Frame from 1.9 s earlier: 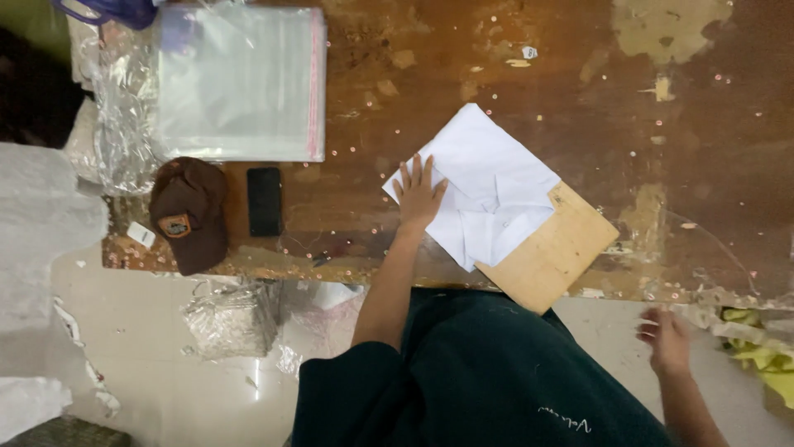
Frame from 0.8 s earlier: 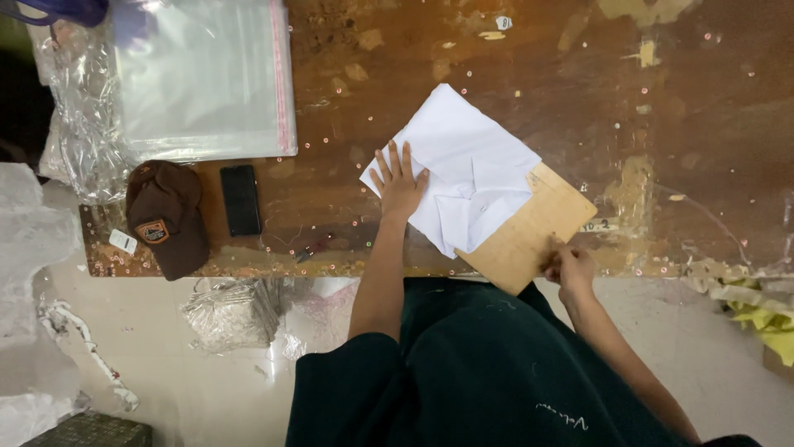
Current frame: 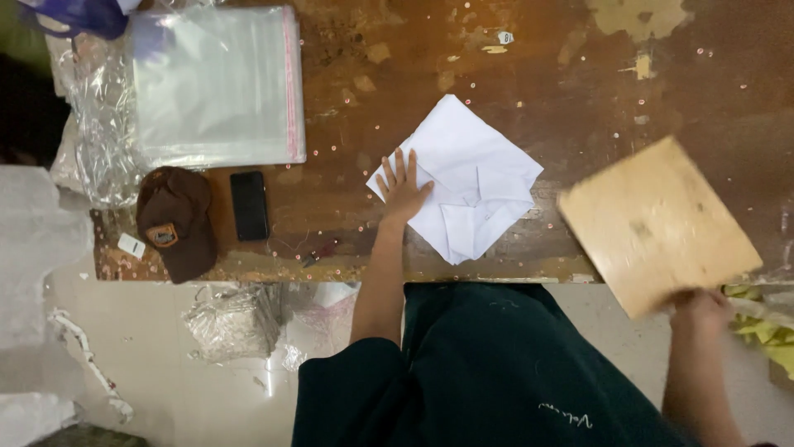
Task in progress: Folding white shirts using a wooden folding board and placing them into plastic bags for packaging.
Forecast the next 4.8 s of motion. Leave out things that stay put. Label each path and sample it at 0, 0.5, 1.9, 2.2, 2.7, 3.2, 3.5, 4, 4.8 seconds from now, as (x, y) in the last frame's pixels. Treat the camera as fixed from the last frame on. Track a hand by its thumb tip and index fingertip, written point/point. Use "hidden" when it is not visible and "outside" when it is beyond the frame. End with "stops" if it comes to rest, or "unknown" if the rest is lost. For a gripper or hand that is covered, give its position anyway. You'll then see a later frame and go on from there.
wooden folding board: (659, 226) (647, 169) stops
white shirt: (457, 179) (451, 186) (447, 198) (439, 187) (451, 199) (540, 227) (564, 240) (587, 241) (503, 206)
clear plastic bag: hidden hidden (200, 86) (200, 80) (301, 124) (402, 174) (410, 170) (414, 151) (494, 181)
left hand: (430, 183)/(411, 152) (456, 242)/(430, 248) (281, 135)/(275, 128) (266, 128)/(268, 127) (366, 181)/(364, 184) (444, 241)/(438, 233) (481, 220)/(477, 193) (477, 182)/(484, 167) (559, 265)/(575, 249)
right hand: (710, 290)/(706, 289) (503, 157)/(515, 143) (457, 206)/(474, 206) (456, 200)/(473, 203) (466, 207)/(483, 208) (538, 231)/(550, 234) (552, 249)/(561, 255) (567, 251)/(576, 242) (499, 219)/(511, 212)

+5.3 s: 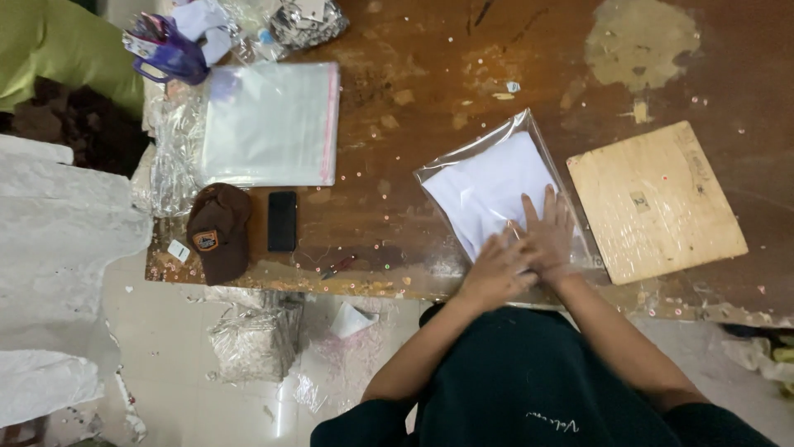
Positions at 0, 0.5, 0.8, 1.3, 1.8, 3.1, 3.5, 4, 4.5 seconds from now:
white shirt: (494, 199) (503, 208) (504, 203) (511, 200) (492, 170) (492, 170) (492, 170) (492, 170) (495, 196)
clear plastic bag: (499, 199) (505, 209) (504, 204) (507, 199) (506, 155) (500, 189) (500, 185) (500, 189) (497, 196)
left hand: (537, 279)/(543, 254) (475, 255)/(445, 246) (491, 231)/(473, 215) (498, 263)/(485, 232) (457, 242)/(447, 220) (452, 254)/(454, 251) (430, 242)/(431, 236) (440, 270)/(443, 267) (438, 248)/(435, 249)
right hand: (508, 228)/(521, 201) (501, 265)/(503, 238) (528, 255)/(541, 236) (519, 281)/(520, 273) (524, 265)/(531, 234) (487, 296)/(485, 294) (608, 380)/(618, 394) (560, 275)/(554, 268) (558, 244)/(569, 250)

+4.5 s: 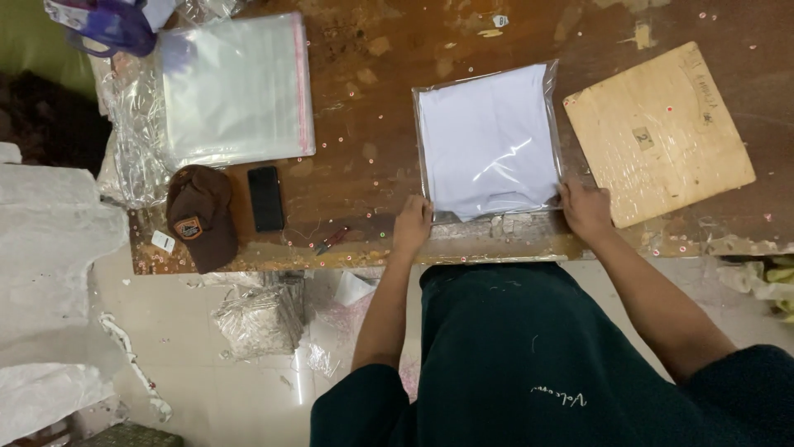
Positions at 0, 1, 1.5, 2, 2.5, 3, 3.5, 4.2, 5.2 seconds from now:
white shirt: (488, 143) (418, 122) (379, 66) outside hidden hidden hidden hidden hidden
clear plastic bag: (489, 143) (469, 135) (448, 128) (407, 90) hidden hidden hidden hidden hidden
left hand: (431, 205)/(428, 208) (438, 226)/(436, 206) (275, 176)/(247, 162) (272, 164)/(239, 144) (285, 177)/(253, 162) (388, 261)/(379, 242) (405, 298)/(409, 279) outside outside
right hand: (557, 187)/(568, 193) (507, 174)/(517, 154) (467, 97)/(490, 82) (409, 57)/(418, 49) outside (434, 240)/(432, 223) (454, 288)/(455, 271) outside outside

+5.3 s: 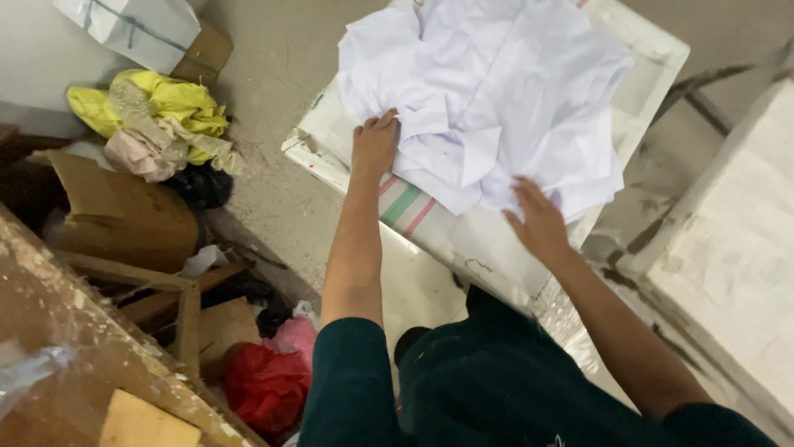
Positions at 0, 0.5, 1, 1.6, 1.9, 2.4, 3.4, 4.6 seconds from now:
white shirt: (484, 106) (407, 214) (359, 404) outside outside outside outside outside
left hand: (388, 138)/(396, 126) (297, 275)/(293, 267) outside outside outside outside outside outside
right hand: (502, 214)/(509, 190) (432, 310)/(426, 302) (417, 379)/(420, 370) outside outside outside outside outside

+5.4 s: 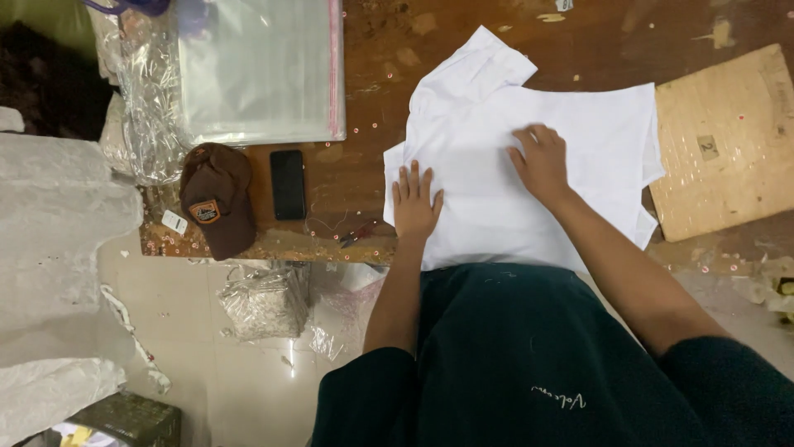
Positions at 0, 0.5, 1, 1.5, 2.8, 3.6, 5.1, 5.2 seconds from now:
red and black thread snips: (356, 233) (356, 233) (356, 233) (346, 237) (501, 128) (512, 81) (482, 106) (479, 103)
left hand: (441, 191)/(428, 168) (440, 184)/(429, 160) (440, 185)/(429, 162) (387, 213)/(382, 198) (475, 144)/(479, 125) (467, 108)/(458, 96) (446, 96)/(442, 99) (447, 95)/(443, 98)
right hand: (513, 148)/(515, 135) (476, 103)/(476, 103) (511, 56)/(513, 62) (515, 179)/(514, 180) (500, 127)/(497, 140) (508, 75)/(504, 84) (475, 101)/(483, 93) (473, 100)/(481, 92)

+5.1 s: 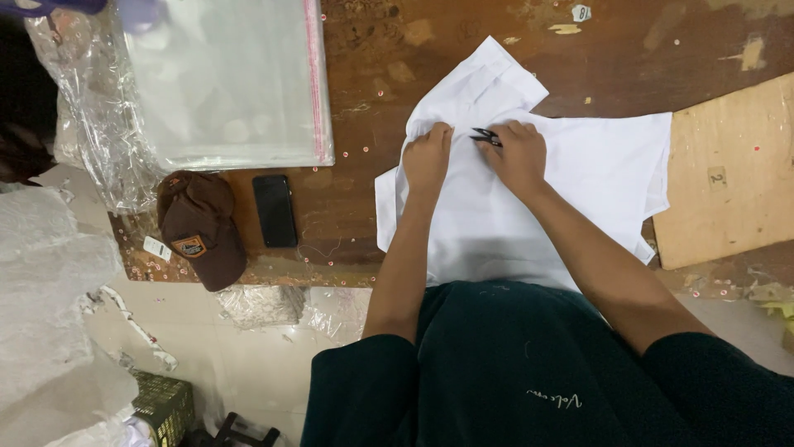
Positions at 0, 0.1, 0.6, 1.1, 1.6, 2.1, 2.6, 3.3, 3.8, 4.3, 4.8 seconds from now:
red and black thread snips: (488, 137) (484, 133) (478, 134) (545, 155) (643, 160) (638, 155) (636, 146) (638, 147) (632, 126) (621, 121) (625, 122)
left hand: (448, 130)/(444, 133) (449, 130)/(445, 133) (449, 129)/(444, 132) (461, 116)/(458, 105) (603, 119)/(600, 105) (601, 111)/(596, 111) (608, 111)/(602, 107) (602, 106)/(596, 107) (611, 98)/(605, 106) stops
right hand: (481, 142)/(490, 132) (478, 141)/(487, 131) (476, 141)/(483, 137) (539, 158)/(550, 151) (630, 159)/(645, 156) (629, 153)/(643, 151) (627, 144)/(642, 142) (628, 146)/(644, 141) (627, 125)/(633, 126) (616, 119)/(622, 130) (620, 121)/(628, 136)

